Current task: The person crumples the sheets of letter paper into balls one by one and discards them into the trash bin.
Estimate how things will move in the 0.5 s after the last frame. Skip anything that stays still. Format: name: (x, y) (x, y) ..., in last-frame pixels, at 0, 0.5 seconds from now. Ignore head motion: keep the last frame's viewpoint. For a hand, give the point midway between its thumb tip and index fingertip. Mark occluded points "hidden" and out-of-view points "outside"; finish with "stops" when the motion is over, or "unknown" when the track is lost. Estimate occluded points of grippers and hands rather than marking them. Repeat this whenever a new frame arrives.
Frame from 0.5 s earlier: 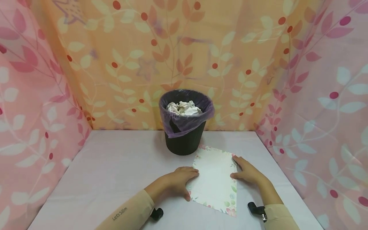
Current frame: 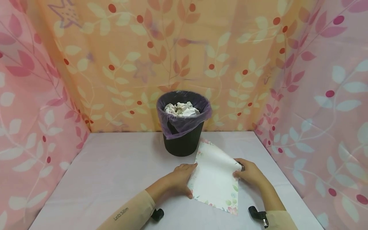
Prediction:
left hand: (194, 181) (200, 163)
right hand: (233, 167) (240, 162)

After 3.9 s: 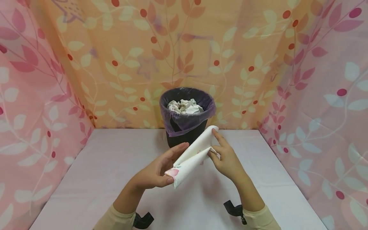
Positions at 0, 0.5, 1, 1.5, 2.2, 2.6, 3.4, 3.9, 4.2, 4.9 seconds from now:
white floral-bordered letter paper: (191, 157) (192, 154) (192, 154) (187, 161) (188, 162) (187, 159) (188, 154) (189, 163) (185, 165) (177, 154)
left hand: (180, 161) (179, 174) (178, 163) (182, 155) (182, 153) (182, 156) (179, 152) (188, 162) (186, 161) (177, 161)
right hand: (207, 154) (206, 156) (207, 160) (191, 160) (194, 163) (194, 163) (193, 155) (198, 158) (192, 164) (184, 159)

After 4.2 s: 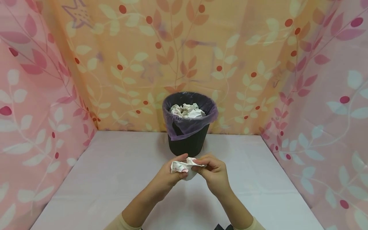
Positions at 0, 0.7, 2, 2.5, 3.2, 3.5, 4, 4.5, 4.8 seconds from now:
white floral-bordered letter paper: (187, 168) (178, 158) (186, 162) (183, 166) (185, 161) (185, 163) (181, 169) (186, 165) (186, 171)
left hand: (187, 164) (178, 164) (185, 163) (181, 163) (185, 162) (186, 164) (181, 170) (187, 166) (185, 173)
right hand: (193, 167) (186, 162) (190, 168) (185, 171) (189, 166) (188, 167) (183, 172) (193, 167) (190, 176)

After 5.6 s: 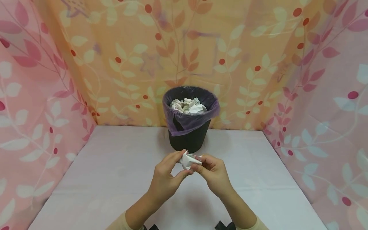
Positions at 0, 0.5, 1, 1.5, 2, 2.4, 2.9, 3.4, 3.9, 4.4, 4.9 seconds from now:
white floral-bordered letter paper: (189, 160) (184, 160) (189, 164) (185, 162) (185, 165) (190, 166) (187, 168) (188, 163) (188, 166) (189, 163) (190, 161)
left hand: (188, 162) (186, 166) (190, 166) (184, 162) (185, 164) (188, 165) (186, 172) (188, 164) (188, 169) (187, 163) (177, 156)

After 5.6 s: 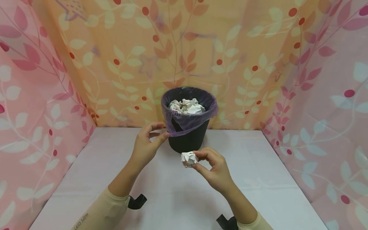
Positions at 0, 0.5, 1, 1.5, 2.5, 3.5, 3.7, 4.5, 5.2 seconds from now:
white floral-bordered letter paper: (189, 159) (188, 160) (188, 160) (190, 159) (195, 153) (206, 114) (206, 104) (207, 72) (201, 77)
left hand: (166, 131) (165, 117) (166, 108) (166, 102) stops
right hand: (192, 161) (192, 162) (192, 162) (193, 160) (197, 155) (209, 116) (209, 104) (208, 70) (201, 74)

